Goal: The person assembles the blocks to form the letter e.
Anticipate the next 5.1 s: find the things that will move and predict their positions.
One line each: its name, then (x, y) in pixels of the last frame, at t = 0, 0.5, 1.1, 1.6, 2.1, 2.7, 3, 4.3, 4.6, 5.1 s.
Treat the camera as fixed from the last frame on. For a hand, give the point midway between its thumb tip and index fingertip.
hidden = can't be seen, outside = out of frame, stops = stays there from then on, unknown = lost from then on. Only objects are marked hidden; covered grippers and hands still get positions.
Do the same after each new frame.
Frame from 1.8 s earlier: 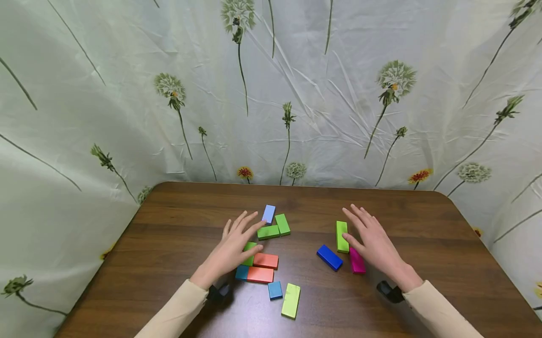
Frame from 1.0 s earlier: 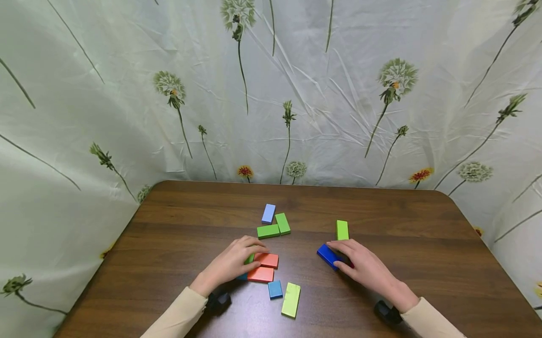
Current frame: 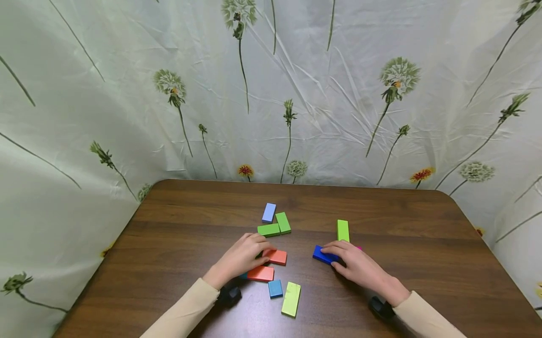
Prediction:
orange rectangular block: (276, 256) (282, 255) (291, 248) (297, 247) stops
long lime green block: (343, 233) (343, 233) (343, 233) (343, 233) (343, 233) (343, 233) (343, 233) (340, 234) (338, 230) (332, 226)
left hand: (270, 256) (276, 257) (286, 248) (293, 248) (296, 249) (298, 249) (304, 257) (307, 262) stops
right hand: (324, 258) (323, 258) (320, 254) (319, 252) (321, 252) (322, 249) (333, 239) (338, 240) (336, 236) (330, 232)

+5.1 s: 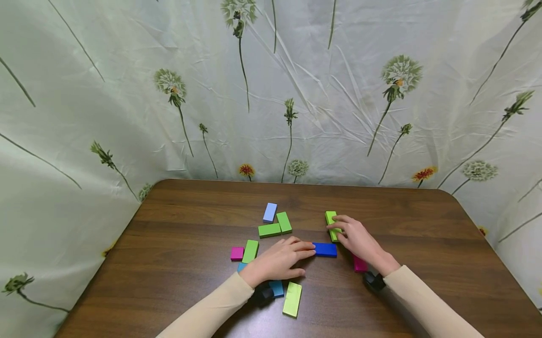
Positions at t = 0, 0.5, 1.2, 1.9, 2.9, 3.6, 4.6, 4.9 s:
green rectangular block: (269, 230) (269, 230) (269, 230) (269, 230) hidden (270, 230) (271, 238) (272, 242)
right hand: (331, 232) (325, 233) (328, 235) (328, 238) (331, 241) (331, 244) (330, 247) (330, 249)

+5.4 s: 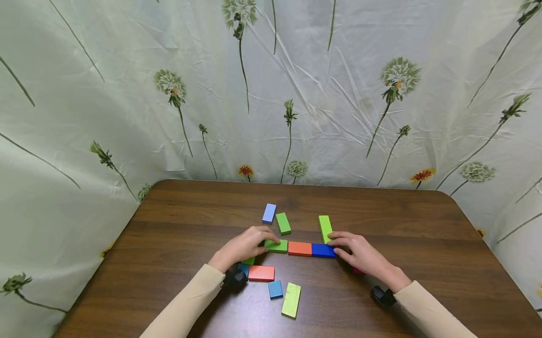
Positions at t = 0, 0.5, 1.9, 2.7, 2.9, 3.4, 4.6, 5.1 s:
green rectangular block: (276, 246) (279, 248) hidden hidden hidden hidden (286, 239) (286, 239)
left hand: (271, 248) (274, 251) (284, 259) stops

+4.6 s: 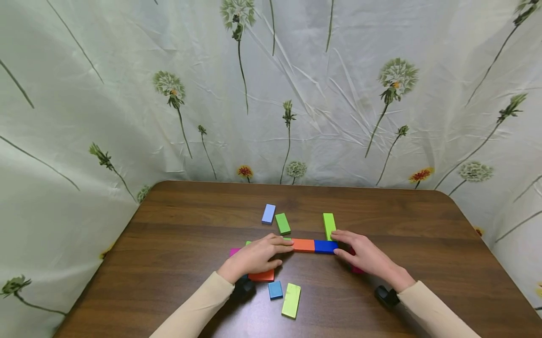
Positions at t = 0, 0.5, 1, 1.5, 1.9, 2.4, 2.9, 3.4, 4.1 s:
magenta rectangular block: (356, 264) (356, 264) (356, 264) (358, 257) (358, 254) (355, 243) (341, 226) (329, 215) (318, 206)
right hand: (332, 246) (333, 245) (346, 252) (349, 258) (350, 254) (349, 244) (335, 228) (323, 216) (313, 207)

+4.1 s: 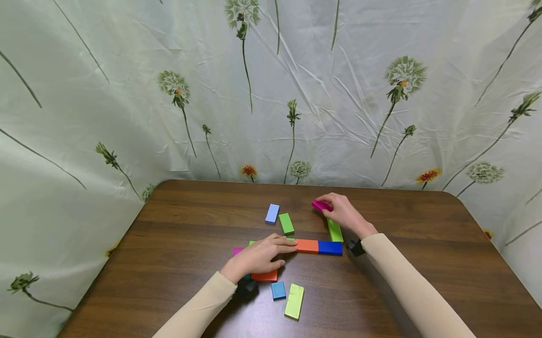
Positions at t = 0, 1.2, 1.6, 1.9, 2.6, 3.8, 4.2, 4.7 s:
right hand: (318, 207) (314, 206) (315, 206) (319, 204) (326, 218) (324, 241) (326, 244) (328, 246)

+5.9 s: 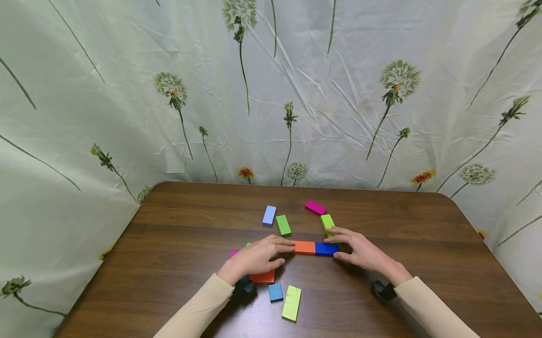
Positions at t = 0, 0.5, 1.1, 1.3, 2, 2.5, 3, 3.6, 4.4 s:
green rectangular block: (284, 225) (284, 225) (284, 225) (284, 225) (284, 226) (287, 227) (290, 224) (289, 213) (293, 204)
left hand: (288, 255) (278, 239) (279, 226) (280, 225) (282, 223) (283, 226) (287, 226) (287, 214) (290, 206)

